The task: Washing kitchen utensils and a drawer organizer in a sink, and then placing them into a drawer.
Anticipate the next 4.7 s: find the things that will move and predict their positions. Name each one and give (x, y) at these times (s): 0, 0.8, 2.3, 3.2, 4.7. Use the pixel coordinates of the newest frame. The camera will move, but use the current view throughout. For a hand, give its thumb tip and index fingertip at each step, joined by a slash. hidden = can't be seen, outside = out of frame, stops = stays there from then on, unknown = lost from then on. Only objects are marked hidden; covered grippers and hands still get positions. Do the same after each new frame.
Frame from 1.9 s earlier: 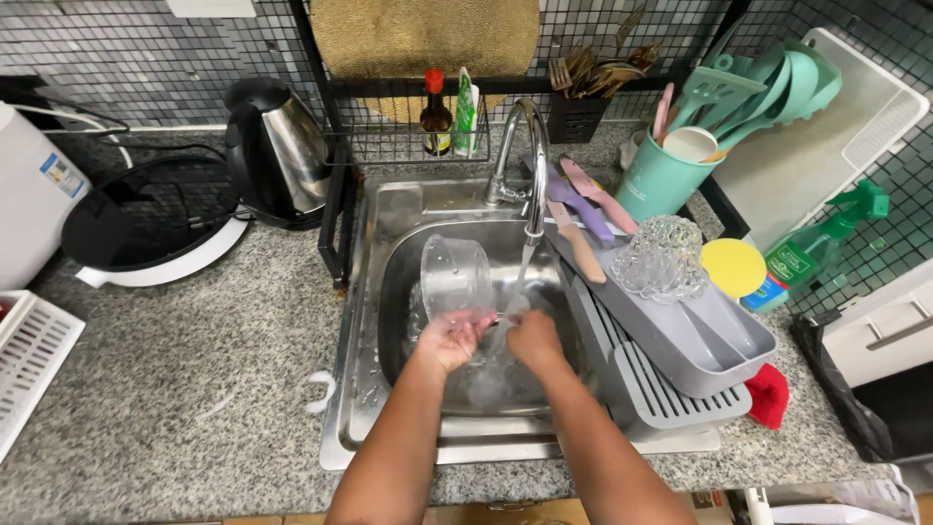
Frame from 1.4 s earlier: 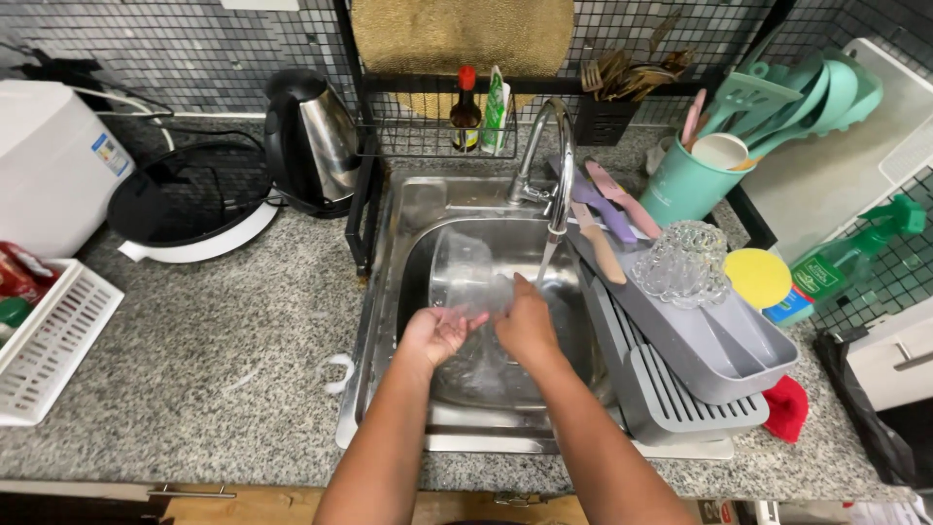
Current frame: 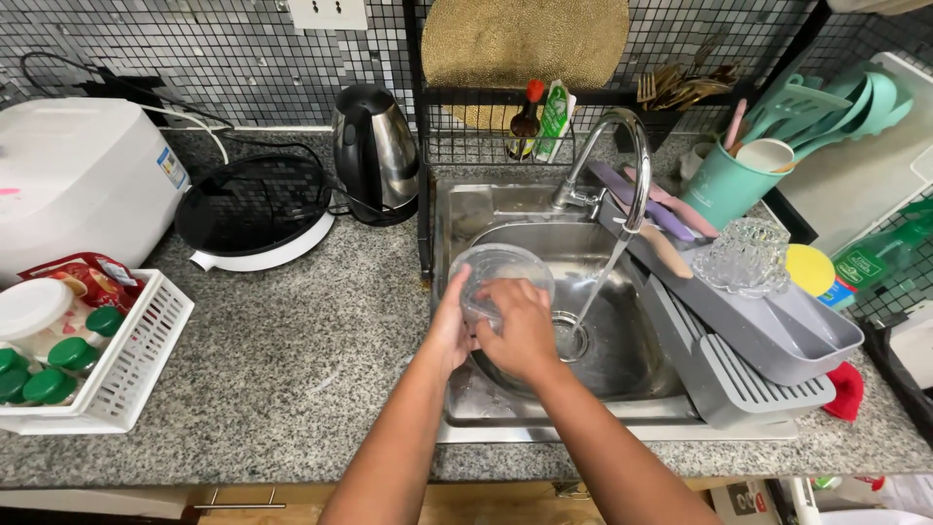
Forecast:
round clear plastic container: (500, 287) (498, 287) (367, 263) (305, 273) (360, 273)
left hand: (463, 269)/(490, 285) (467, 271)/(467, 273) (352, 269)/(362, 270) (311, 285)/(267, 280) (597, 267)/(583, 213)
right hand: (482, 322)/(481, 296) (539, 278)/(525, 283) (447, 268)/(443, 263) (379, 299)/(400, 267) (609, 252)/(605, 246)

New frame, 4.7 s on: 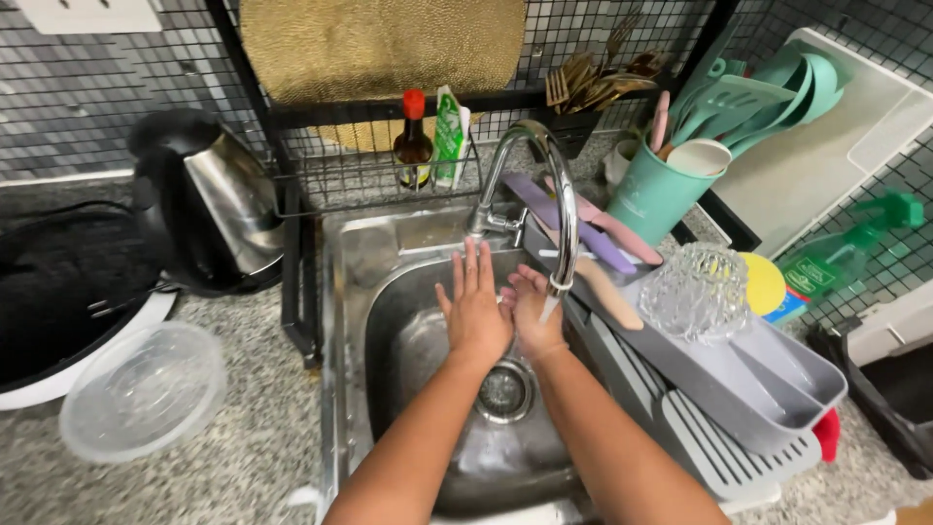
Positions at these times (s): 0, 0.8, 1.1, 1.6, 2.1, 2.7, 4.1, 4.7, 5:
cut glass bowl: (695, 293) (695, 293) (695, 293) (695, 293) (695, 293) (695, 293) (695, 293) (695, 293) (663, 292)
chrome faucet handle: (518, 227) (526, 241) (522, 242) (517, 242) (519, 245) (521, 238) (499, 232) stops
left hand: (504, 302)/(480, 242) (497, 295)/(484, 242) (491, 295)/(486, 247) (488, 325)/(485, 275) (486, 333)/(480, 290) (482, 330)/(478, 292) (469, 343)/(437, 285) (603, 348)/(602, 282) (624, 349)/(623, 279)
right hand: (519, 277)/(515, 268) (528, 235)/(511, 255) (524, 243)/(510, 256) (521, 241)/(511, 262) (532, 230)/(512, 252) (516, 248)/(504, 251) (468, 315)/(470, 301) (646, 287)/(671, 265) (628, 300)/(718, 256)

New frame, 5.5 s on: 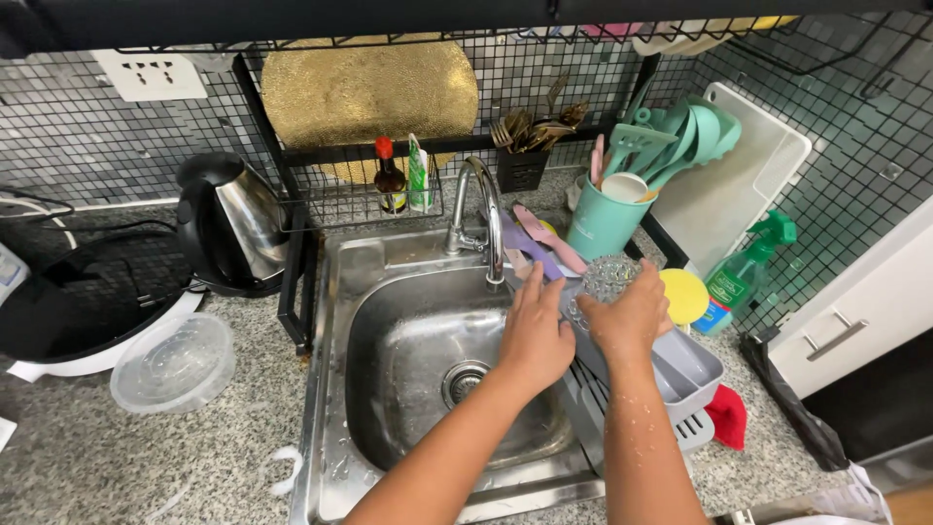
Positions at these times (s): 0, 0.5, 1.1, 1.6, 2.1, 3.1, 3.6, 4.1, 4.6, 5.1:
cut glass bowl: (606, 286) (602, 277) (473, 243) (207, 325) (140, 335) (149, 341) stops
left hand: (563, 327)/(555, 278) (565, 325)/(558, 280) (431, 268)/(439, 255) (189, 323)/(199, 309) (157, 369)/(160, 343) (144, 379)/(131, 338) (186, 479)/(167, 419) outside/(126, 524) outside outside
right hand: (580, 298)/(650, 261) (573, 289)/(640, 251) (445, 270)/(521, 202) (206, 351)/(249, 296) (206, 350)/(204, 337) (156, 377)/(178, 312) (191, 455)/(222, 387) outside/(197, 490) outside outside

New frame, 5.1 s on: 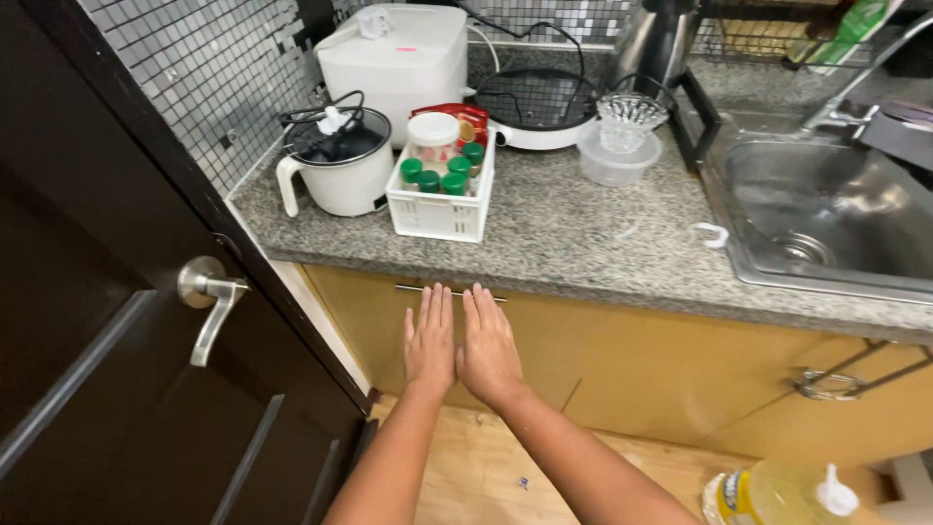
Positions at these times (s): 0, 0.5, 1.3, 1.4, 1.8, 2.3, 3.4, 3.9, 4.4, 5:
wooden drawer with white interior: (452, 316) (452, 316) (449, 324) (448, 327) (448, 344) (427, 383) (432, 426) (433, 434) (429, 442) (397, 431)
left hand: (449, 337)/(443, 287) (436, 333)/(432, 284) (436, 323)/(438, 293) (435, 326)/(437, 296) (431, 341)/(434, 317) (411, 387)/(407, 345) (417, 394)/(401, 336) (428, 417)/(400, 351) (439, 400)/(408, 346) (511, 389)/(489, 330)
right hand: (471, 344)/(470, 292) (461, 340)/(464, 289) (455, 343)/(463, 299) (455, 346)/(463, 304) (449, 359)/(459, 326) (425, 391)/(434, 368) (435, 400)/(467, 355) (431, 418)/(472, 365) (439, 405)/(467, 355) (520, 395)/(546, 341)

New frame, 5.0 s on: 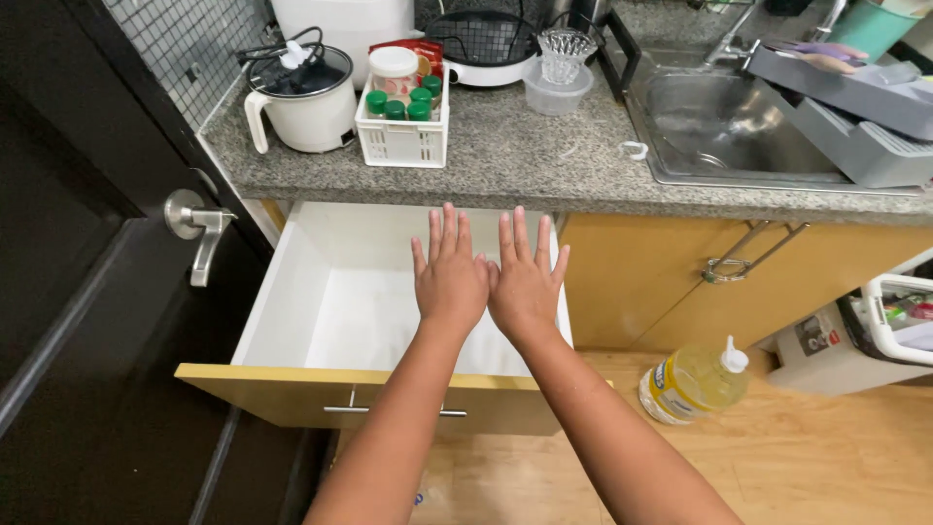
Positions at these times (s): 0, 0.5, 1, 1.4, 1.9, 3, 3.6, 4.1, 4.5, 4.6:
small clear plastic cup: hidden (879, 83) (879, 83) (879, 83) (879, 83) (826, 90) (827, 83) (848, 44) (798, 47) (769, 50)
left hand: (482, 258)/(461, 214) (619, 241)/(596, 192) (732, 213)/(707, 162) (776, 158)/(750, 111) (824, 114)/(799, 81) (829, 95)/(799, 66) (828, 92)/(797, 67) (836, 78)/(827, 46) (815, 70)/(786, 35) (787, 76)/(759, 47)
right hand: (489, 263)/(506, 217) (623, 244)/(644, 192) (747, 221)/(772, 168) (780, 159)/(801, 123) (842, 110)/(869, 70) (852, 101)/(825, 86) (848, 98)/(827, 73) (858, 60)/(859, 22) (810, 57)/(817, 18) (781, 57)/(791, 19)

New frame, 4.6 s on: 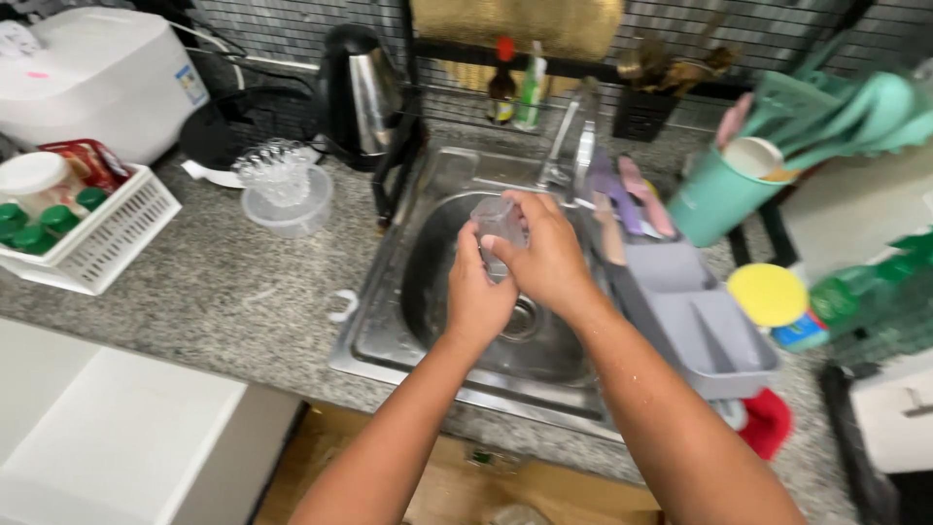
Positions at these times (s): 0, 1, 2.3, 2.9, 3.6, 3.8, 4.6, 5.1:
small clear plastic cup: (497, 223) (269, 175) hidden (285, 188) stops
small white plastic spoon: (631, 197) (631, 197) (631, 197) (631, 197) (631, 197) (631, 197) (631, 217) (631, 235)
left hand: (517, 263)/(482, 217) (273, 184)/(234, 150) (311, 182)/(285, 135) (467, 200)/(466, 164) (611, 230)/(595, 205) (599, 224)/(582, 212) (591, 238)/(581, 223) (600, 268)/(586, 235)
right hand: (487, 245)/(505, 194) (295, 206)/(289, 174) (336, 207)/(334, 147) (495, 230)/(520, 161) (631, 239)/(626, 218) (626, 245)/(616, 221) (615, 253)/(637, 227) (634, 250)/(638, 232)

